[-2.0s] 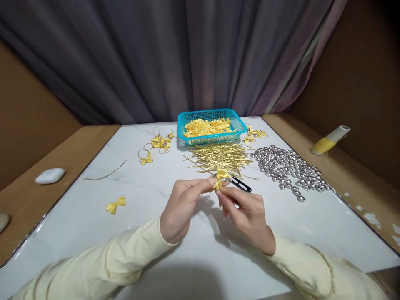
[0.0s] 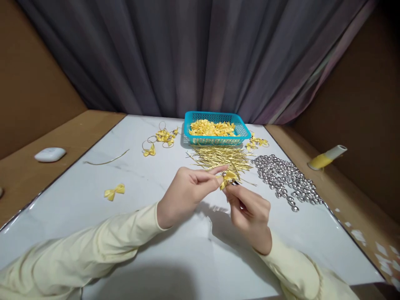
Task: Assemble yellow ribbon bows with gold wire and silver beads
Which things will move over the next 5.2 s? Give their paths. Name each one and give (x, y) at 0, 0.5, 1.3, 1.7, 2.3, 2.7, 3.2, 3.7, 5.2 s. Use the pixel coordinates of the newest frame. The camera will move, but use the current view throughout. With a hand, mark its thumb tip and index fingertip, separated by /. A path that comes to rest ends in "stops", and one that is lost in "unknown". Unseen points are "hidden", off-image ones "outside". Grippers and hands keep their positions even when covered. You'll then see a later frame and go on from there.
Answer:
yellow ribbon bow with gold loop and silver bead: (227, 179) (226, 181) (228, 178) (230, 180) (229, 179) (227, 178) (226, 177) (227, 190) (223, 212)
left hand: (223, 181)/(231, 191) (221, 183)/(225, 199) (222, 181)/(231, 192) (223, 184)/(231, 201) (222, 180)/(228, 195) (223, 181)/(225, 203) (223, 182)/(229, 195) (223, 189)/(223, 206) (217, 207)/(212, 219)
right hand: (232, 195)/(224, 200) (230, 195)/(223, 200) (226, 196)/(220, 195) (224, 198)/(217, 199) (223, 200)/(218, 197) (224, 196)/(218, 198) (223, 190)/(215, 190) (242, 177)/(239, 176) (239, 204)/(231, 214)

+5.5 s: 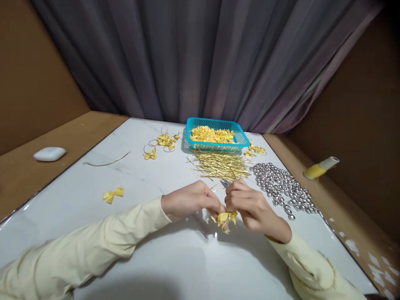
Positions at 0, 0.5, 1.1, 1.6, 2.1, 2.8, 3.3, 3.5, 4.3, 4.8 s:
yellow ribbon bow with gold loop and silver bead: (227, 217) (229, 213) (227, 211) (225, 211) (226, 216) (229, 205) (231, 210) (231, 207) (229, 199) (225, 201)
left hand: (223, 210)/(224, 221) (226, 205)/(225, 210) (224, 205)/(226, 213) (221, 206)/(223, 212) (222, 211)/(223, 222) (223, 204)/(222, 217) (225, 204)/(224, 221) (225, 202)/(228, 219) (219, 197)/(212, 210) (223, 196)/(221, 212)
right hand: (238, 207)/(233, 219) (235, 201)/(233, 212) (231, 201)/(227, 211) (229, 197)/(230, 206) (225, 205)/(229, 213) (228, 194)/(235, 203) (230, 202)/(239, 212) (230, 197)/(241, 211) (228, 189)/(237, 202) (225, 192)/(234, 204)

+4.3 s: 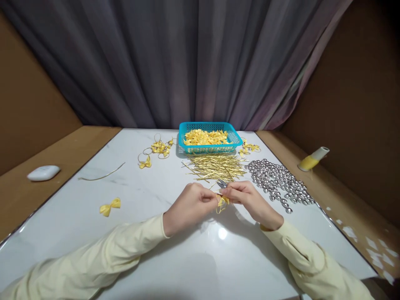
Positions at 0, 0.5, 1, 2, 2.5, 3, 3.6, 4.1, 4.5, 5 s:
yellow ribbon bow with gold loop and silver bead: (223, 201) (220, 203) (220, 201) (219, 208) (219, 207) (218, 196) (217, 198) (215, 196) (215, 198) (216, 203)
left hand: (214, 200)/(207, 213) (217, 198)/(217, 214) (212, 200)/(205, 210) (214, 206)/(215, 219) (215, 206)/(220, 218) (215, 197)/(219, 208) (214, 198)/(216, 211) (212, 197)/(213, 208) (213, 198)/(211, 214) (214, 204)/(212, 217)
right hand: (221, 191)/(231, 203) (219, 194)/(229, 205) (219, 191)/(230, 200) (231, 178)/(242, 185) (232, 176)/(243, 184) (231, 184)/(229, 176) (224, 203)/(220, 196) (219, 205)/(218, 200) (219, 204)/(216, 200) (222, 206)/(218, 209)

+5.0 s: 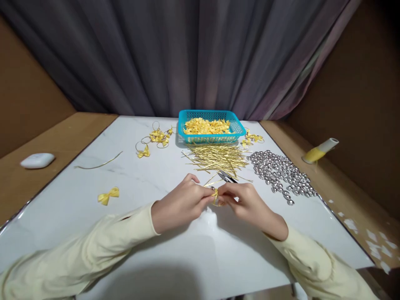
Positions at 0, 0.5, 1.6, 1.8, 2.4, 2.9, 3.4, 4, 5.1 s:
yellow ribbon bow with gold loop and silver bead: (216, 194) (214, 192) (209, 194) (209, 194) (214, 198) (213, 205) (213, 201) stops
left hand: (214, 196)/(211, 208) (212, 194)/(204, 209) (210, 198)/(203, 212) (209, 199)/(203, 212) (209, 201)/(206, 216) (211, 207)/(209, 221) (217, 203)/(209, 213) (217, 205)/(218, 215) (215, 196)/(213, 209)
right hand: (222, 198)/(218, 201) (218, 203)/(220, 193) (250, 201)/(249, 191) (249, 197)/(251, 196) (228, 188)/(229, 188) (219, 210)/(211, 207) (219, 202)/(212, 202) (223, 199)/(219, 195) (223, 201)/(213, 204)

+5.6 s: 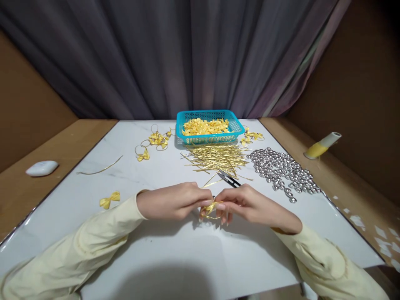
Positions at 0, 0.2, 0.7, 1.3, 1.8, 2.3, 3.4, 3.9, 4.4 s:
yellow ribbon bow with gold loop and silver bead: (211, 207) (212, 207) (213, 211) (213, 212) (211, 212) (214, 198) (215, 200) (213, 203) (215, 199)
left hand: (211, 204)/(206, 216) (214, 204)/(211, 213) (211, 213)/(216, 221) (213, 217)/(214, 223) (217, 212)/(215, 225) (213, 213)/(218, 211) (215, 202)/(217, 214) (215, 198)/(217, 216) (216, 202)/(219, 212)
right hand: (219, 207)/(217, 215) (220, 206)/(221, 220) (222, 212)/(222, 228) (222, 213)/(224, 227) (221, 217)/(221, 226) (222, 203)/(224, 217) (225, 208)/(222, 218) (222, 211)/(218, 216) (224, 206)/(224, 211)

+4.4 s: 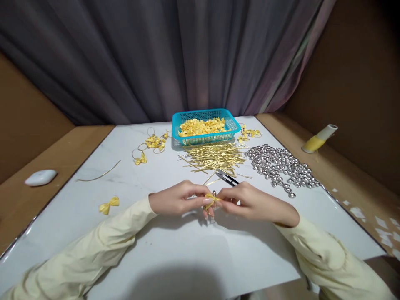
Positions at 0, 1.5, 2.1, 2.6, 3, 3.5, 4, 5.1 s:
yellow ribbon bow with gold loop and silver bead: (211, 199) (211, 197) (209, 182) (211, 181) (213, 180) (213, 181) (208, 177) (210, 181)
left hand: (212, 202)/(216, 212) (215, 196)/(218, 208) (209, 178)/(213, 193) (211, 182)/(215, 197) (214, 184)/(219, 198) (215, 188)/(217, 198) (211, 184)/(213, 190) (210, 186)/(212, 196)
right hand: (221, 205)/(221, 211) (228, 177)/(225, 177) (231, 180)/(231, 170) (216, 191)/(211, 193) (216, 193)/(209, 196) (216, 193)/(208, 197) (226, 185)/(223, 184) (218, 183)/(219, 185)

